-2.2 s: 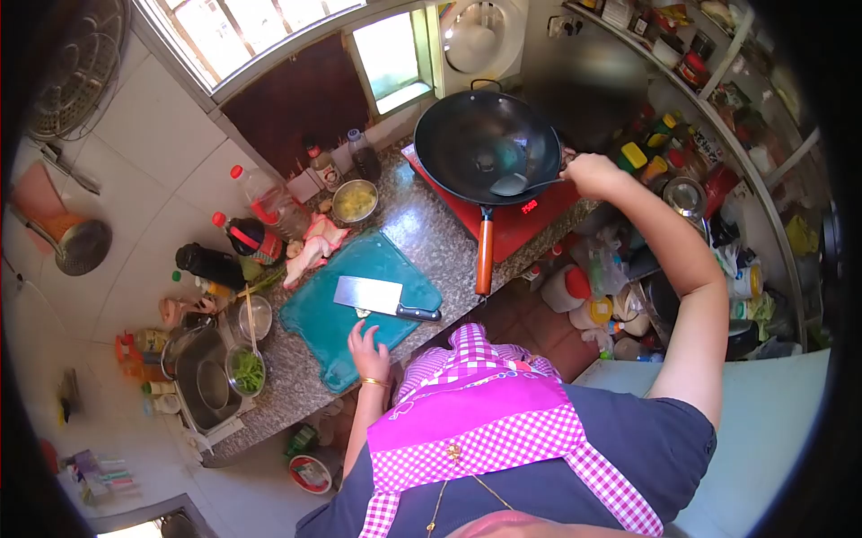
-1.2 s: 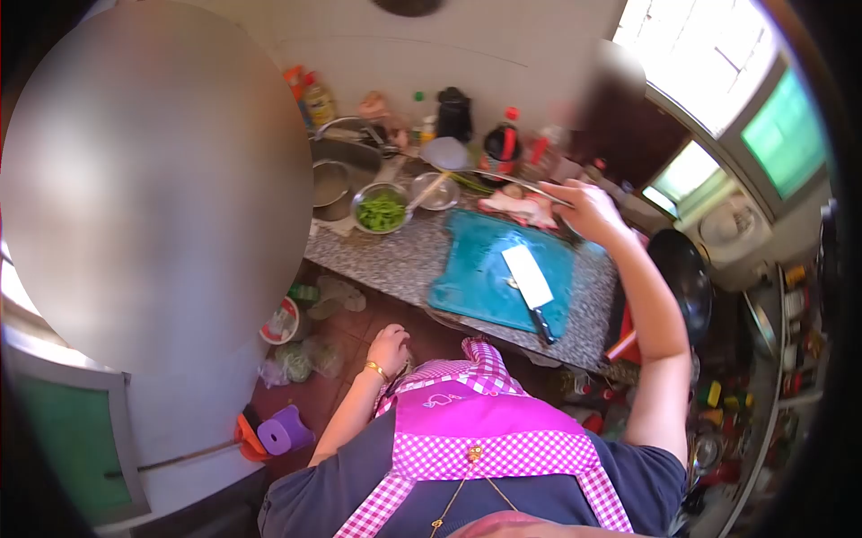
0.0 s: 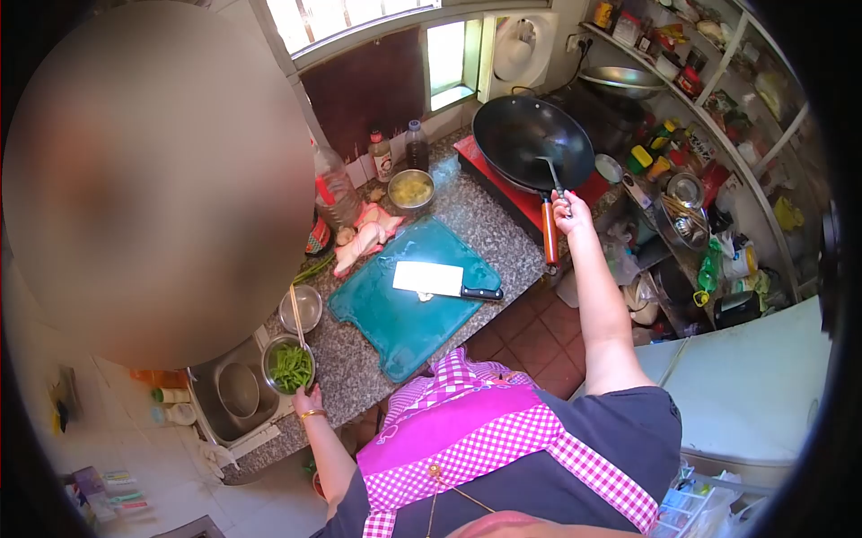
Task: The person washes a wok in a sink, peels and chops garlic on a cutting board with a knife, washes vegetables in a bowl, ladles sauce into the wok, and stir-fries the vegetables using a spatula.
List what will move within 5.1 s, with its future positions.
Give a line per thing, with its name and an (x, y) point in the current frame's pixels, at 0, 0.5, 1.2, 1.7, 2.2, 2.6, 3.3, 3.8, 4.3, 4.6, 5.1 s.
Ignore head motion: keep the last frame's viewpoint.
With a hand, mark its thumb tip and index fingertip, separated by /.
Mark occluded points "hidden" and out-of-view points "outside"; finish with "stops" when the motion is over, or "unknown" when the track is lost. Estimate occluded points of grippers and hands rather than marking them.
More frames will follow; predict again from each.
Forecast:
metal wok spatula: (554, 176) (521, 183) (407, 273) stops
steel bowl of green vegetables: (288, 366) (268, 374) (212, 412) (212, 412) (219, 404) (224, 402) (228, 401) (231, 399) (233, 400) stops
left hand: (299, 384)/(296, 382) (282, 398)/(270, 389) (228, 432)/(205, 418) (226, 435)/(202, 417) (231, 428)/(208, 409) (235, 426)/(211, 405) (237, 424)/(215, 402) (238, 422)/(217, 400) (239, 423)/(219, 401) stops
right hand: (564, 191)/(552, 192) (549, 198)/(556, 192) (216, 414)/(210, 394) (216, 423)/(210, 399) (222, 417)/(217, 392) (227, 414)/(222, 389) (229, 412)/(226, 387) (232, 410)/(229, 385) stops

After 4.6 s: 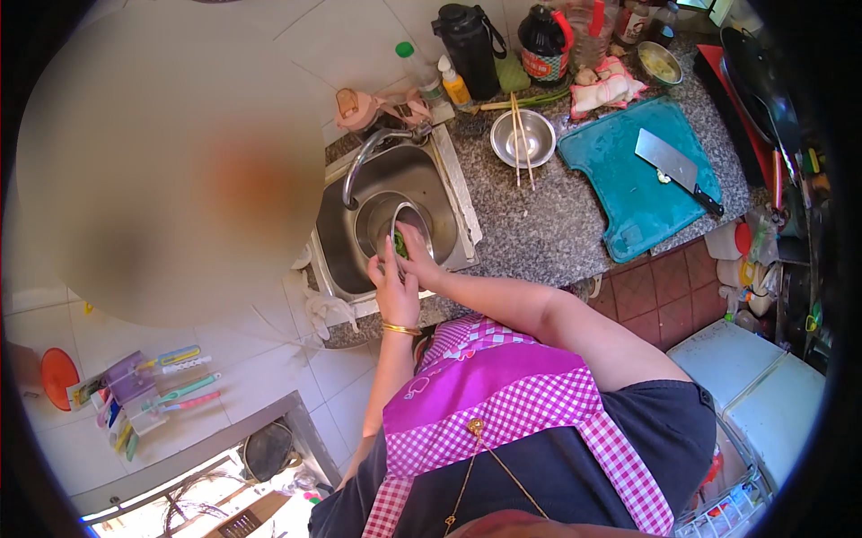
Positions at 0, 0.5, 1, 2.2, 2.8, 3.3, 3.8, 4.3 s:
steel bowl of green vegetables: (409, 239) (416, 242) (419, 241) (417, 237) (424, 237) (545, 231) (515, 217) (432, 235)
left hand: (407, 276)/(386, 240) (411, 278)/(392, 242) (413, 278)/(393, 241) (411, 274)/(392, 237) (412, 272)/(390, 238) (522, 254)/(520, 226) (462, 244)/(468, 235) (363, 195)/(370, 188)
right hand: (389, 256)/(397, 221) (394, 258)/(401, 223) (395, 258)/(402, 223) (392, 253)/(401, 219) (396, 253)/(407, 217) (541, 245)/(554, 211) (563, 207)/(556, 199) (429, 152)/(423, 143)

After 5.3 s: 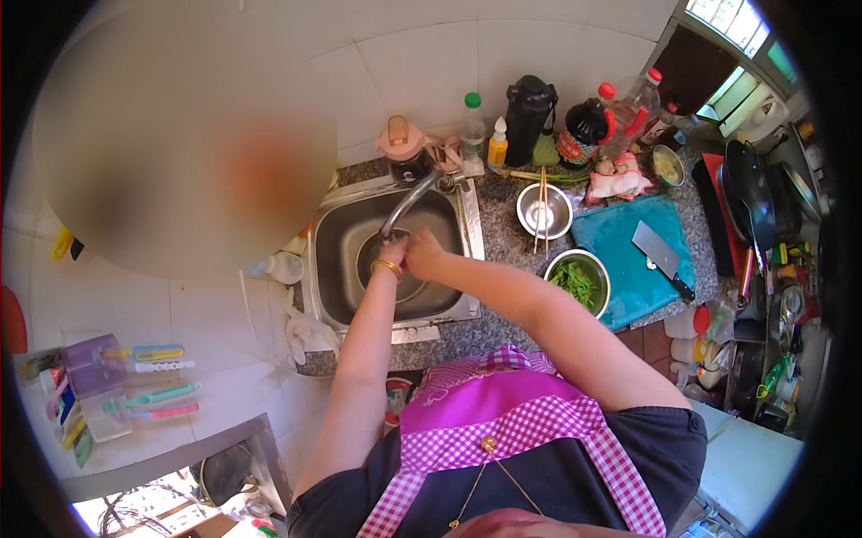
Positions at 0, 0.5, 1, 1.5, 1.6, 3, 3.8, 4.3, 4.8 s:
metal wok spatula: (754, 249) (754, 249) (754, 249) (754, 249) (754, 249) (796, 224) (781, 253) (781, 171) (785, 203)
left hand: (400, 233)/(404, 234) (398, 231)/(389, 226) (401, 237)/(380, 216) (382, 320)/(390, 289) (392, 308)/(393, 277) (614, 339)/(615, 324) (621, 420)/(618, 410) (665, 407)/(661, 396) (636, 443)/(626, 436)
right hand: (417, 264)/(417, 259) (467, 180)/(464, 166) (455, 207)/(458, 205) (411, 290)/(397, 303) (408, 298)/(396, 295) (788, 251)/(787, 242) (789, 259)/(784, 251) (785, 207)/(786, 193) (584, 348)/(592, 357)

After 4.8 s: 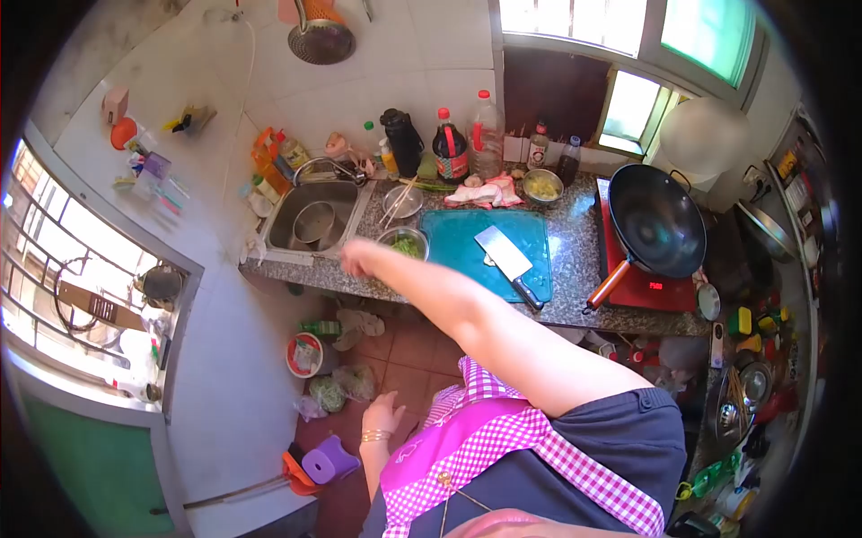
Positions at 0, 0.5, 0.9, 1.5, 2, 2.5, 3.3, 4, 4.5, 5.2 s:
metal wok spatula: (645, 178) (637, 211) (667, 257) (657, 266) stops
white round plate: hidden hidden hidden hidden hidden hidden (592, 360) (561, 354) (535, 255) (593, 260)
dark pot of lard: hidden hidden hidden hidden hidden hidden hidden (504, 355) (412, 374) (459, 303)
metal ladle: hidden hidden hidden hidden hidden hidden hidden (511, 346) (437, 369) (470, 303)
left hand: (403, 408)/(394, 393) (402, 395)/(397, 378) (446, 372)/(446, 353) (402, 394)/(397, 377) (383, 385)/(380, 377) (461, 398)/(460, 390) (522, 329)/(522, 331) (490, 367)/(491, 365) (387, 398)/(390, 390) (417, 334)/(428, 336)
right hand: (336, 248)/(340, 257) (630, 254)/(616, 256) (671, 276)/(662, 273) (653, 305)/(644, 294) (508, 350)/(512, 348) (569, 318)/(570, 318) (615, 378)/(618, 372) (586, 391)/(586, 383) (559, 289)/(560, 282) (483, 309)/(484, 297)

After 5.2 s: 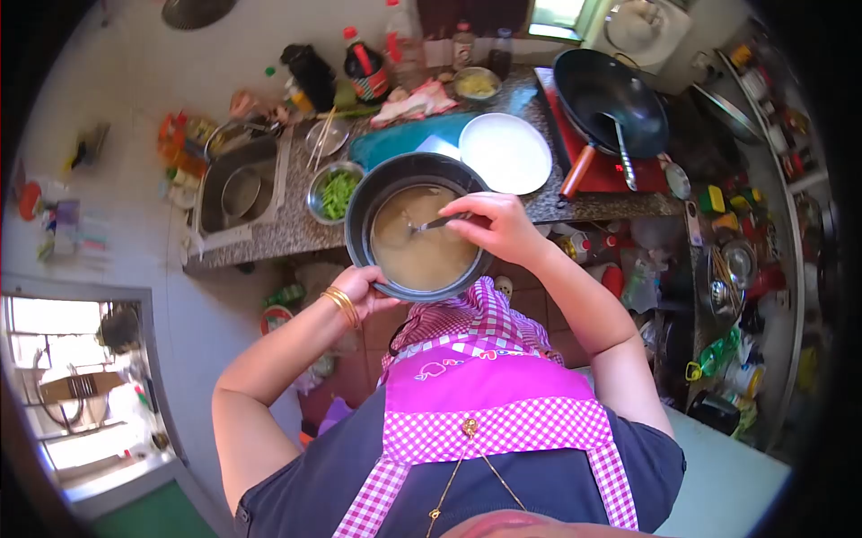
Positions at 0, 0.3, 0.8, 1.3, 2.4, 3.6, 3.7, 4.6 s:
dark pot of lard: (420, 226) (490, 166) (528, 130) (536, 127) (542, 88) (536, 89) stops
metal ladle: (438, 222) (519, 163) (593, 152) (607, 128) (630, 80) (647, 75) (648, 79) (651, 94)
left hand: (384, 276)/(397, 274) (452, 205)/(463, 213) (494, 156)/(500, 168) (513, 151)/(516, 161) (521, 101)/(519, 115) (513, 99)/(512, 111) stops
right hand: (456, 225)/(451, 211) (537, 170)/(535, 162) (608, 163)/(604, 158) (625, 108)/(616, 115) (655, 61)/(645, 66) (678, 64)/(668, 66) (677, 70)/(669, 72) (661, 106)/(661, 101)

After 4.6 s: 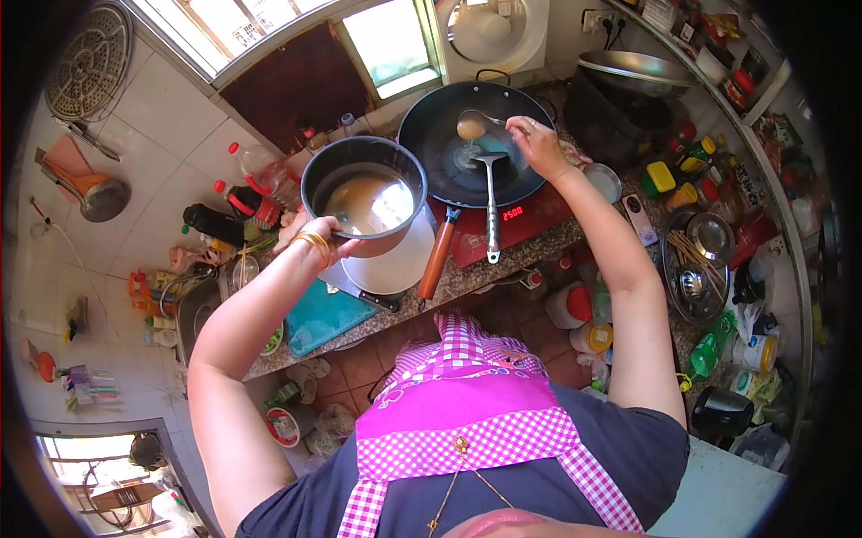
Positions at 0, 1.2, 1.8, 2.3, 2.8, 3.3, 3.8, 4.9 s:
metal ladle: (496, 122) (509, 135) (523, 120) (517, 141) (524, 150) (500, 158) (510, 140) (471, 142)
right hand: (516, 130)/(512, 125) (524, 152)/(521, 146) (548, 130)/(545, 127) (574, 138)/(566, 139) (537, 152)/(532, 147) (524, 187)/(513, 180) (529, 166)/(524, 159) (533, 138)/(523, 140)

